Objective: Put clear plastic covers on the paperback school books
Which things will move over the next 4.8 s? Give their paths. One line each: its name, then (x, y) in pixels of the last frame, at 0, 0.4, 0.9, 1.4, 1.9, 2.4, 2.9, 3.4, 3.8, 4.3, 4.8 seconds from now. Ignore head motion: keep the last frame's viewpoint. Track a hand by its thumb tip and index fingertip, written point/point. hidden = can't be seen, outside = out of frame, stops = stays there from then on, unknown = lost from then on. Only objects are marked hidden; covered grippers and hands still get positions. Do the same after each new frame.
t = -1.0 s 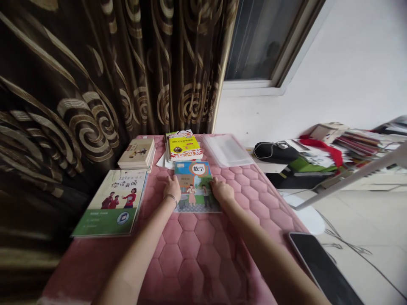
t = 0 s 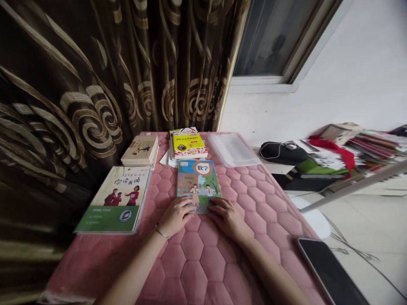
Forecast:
blue math textbook: (198, 184) (198, 184) (198, 184) (199, 185) (198, 184) (199, 184) (198, 184) (199, 184) (199, 189) (203, 197) (201, 190)
left hand: (192, 213)/(197, 209) (191, 212)/(196, 210) (187, 211)/(191, 210) (177, 210)/(183, 209) (191, 214)/(194, 209) (180, 210)/(182, 210) (179, 211)/(181, 209) (184, 215)/(186, 205) (178, 212)/(183, 204) (166, 194)/(168, 187) unknown
right hand: (211, 213)/(206, 208) (207, 215)/(206, 209) (206, 212)/(204, 210) (226, 211)/(221, 209) (203, 215)/(205, 207) (216, 211)/(213, 210) (224, 213)/(217, 209) (206, 169)/(203, 162) (207, 165)/(208, 164) (235, 191)/(238, 198) (232, 194)/(231, 199)

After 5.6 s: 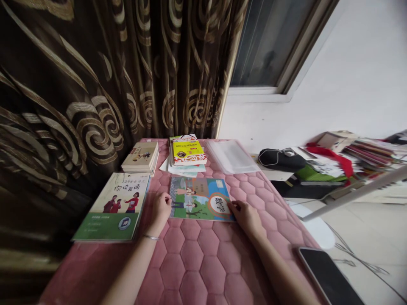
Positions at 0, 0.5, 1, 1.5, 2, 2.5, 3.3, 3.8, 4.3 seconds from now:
blue math textbook: (200, 197) (200, 197) (200, 197) (200, 197) (201, 198) (202, 198) (200, 197) (201, 199) (197, 223)
left hand: (167, 200)/(170, 201) (194, 220)/(196, 217) (191, 218)/(193, 216) (167, 216)/(175, 206) (181, 219)/(186, 214) (189, 218)/(192, 214) (166, 216)/(175, 216) (183, 218)/(189, 216) (161, 205)/(170, 203)
right hand: (230, 203)/(230, 205) (215, 210)/(212, 210) (206, 218)/(204, 216) (236, 221)/(227, 217) (223, 223)/(218, 216) (206, 218)/(204, 215) (237, 217)/(227, 212) (202, 179)/(201, 179) (213, 208)/(219, 213)

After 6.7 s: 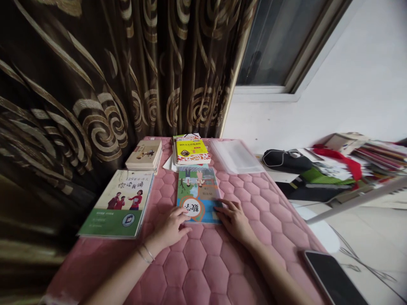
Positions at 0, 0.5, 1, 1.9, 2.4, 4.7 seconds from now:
left hand: (189, 227)/(192, 221) (191, 223)/(193, 222) (182, 221)/(184, 222) (195, 223)/(196, 223) (177, 220)/(182, 222) (184, 174)/(181, 170)
right hand: (219, 212)/(213, 208) (200, 227)/(198, 225) (213, 223)/(210, 222) (200, 223)/(200, 218) (224, 223)/(220, 220) (225, 190)/(230, 200)

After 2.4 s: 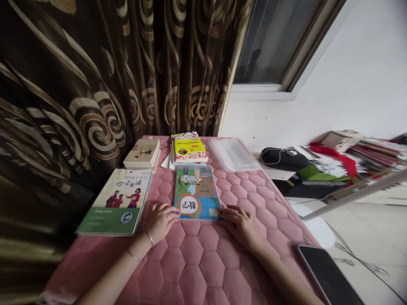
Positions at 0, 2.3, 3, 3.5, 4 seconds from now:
left hand: (175, 218)/(180, 219) (182, 172)/(179, 168) (197, 209)/(202, 204) (189, 209)/(193, 208) (175, 206)/(179, 207)
right hand: (220, 219)/(217, 217) (222, 188)/(227, 197) (224, 192)/(225, 194) (199, 208)/(196, 205) (212, 208)/(210, 208)

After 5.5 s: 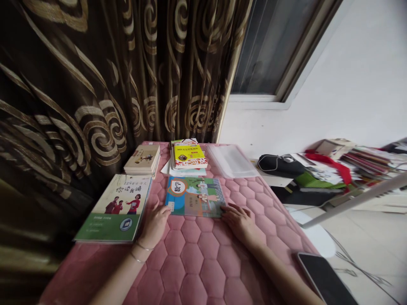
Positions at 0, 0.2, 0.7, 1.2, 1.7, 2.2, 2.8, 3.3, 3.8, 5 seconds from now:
blue math textbook: (195, 197) (194, 196) (195, 196) (197, 209) (197, 216) (195, 215) (200, 215) (200, 193) (204, 189) (195, 216)
left hand: (165, 212)/(173, 213) (164, 213)/(173, 213) (201, 215)/(203, 217) (187, 222)/(190, 224) (168, 204)/(175, 201) (174, 197)/(173, 196) (183, 199)/(181, 203) (180, 185)/(177, 186) (181, 188)/(180, 187) (178, 205)/(174, 206)
right hand: (224, 216)/(221, 217) (228, 216)/(223, 217) (202, 186)/(203, 181) (214, 196)/(217, 198) (217, 221)/(222, 228) (213, 206)/(214, 218) (217, 203)/(219, 214) (223, 190)/(225, 199) (228, 195)/(228, 199) (213, 204)/(216, 215)

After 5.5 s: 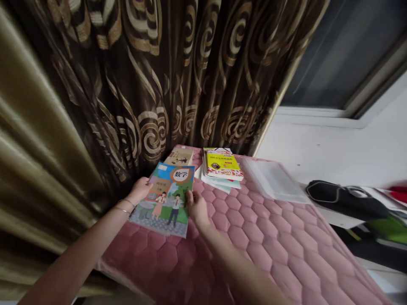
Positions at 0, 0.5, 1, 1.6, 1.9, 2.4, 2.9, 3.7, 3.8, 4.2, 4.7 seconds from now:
blue math textbook: (167, 197) (157, 198) (157, 199) (157, 199) (158, 199) (160, 199) (156, 199) (158, 194) stops
clear plastic book cover: (275, 180) (275, 180) (275, 180) (275, 180) (275, 180) (275, 180) (275, 180) (274, 175) (274, 176) (271, 175) (249, 229)
left hand: (155, 186)/(155, 186) (144, 188)/(146, 186) (145, 187)/(147, 185) (144, 186)/(146, 184) (144, 187)/(145, 184) (145, 186)/(149, 181) (162, 196)/(162, 184) (214, 209)/(215, 202) stops
right hand: (190, 191)/(187, 199) (176, 192)/(173, 198) (176, 194)/(174, 199) (176, 195)/(177, 198) (177, 196)/(178, 197) (172, 204)/(173, 195) (184, 207)/(184, 196) (277, 188)/(276, 183) (272, 185)/(272, 180) (290, 176)/(286, 175) (236, 255)/(224, 254)

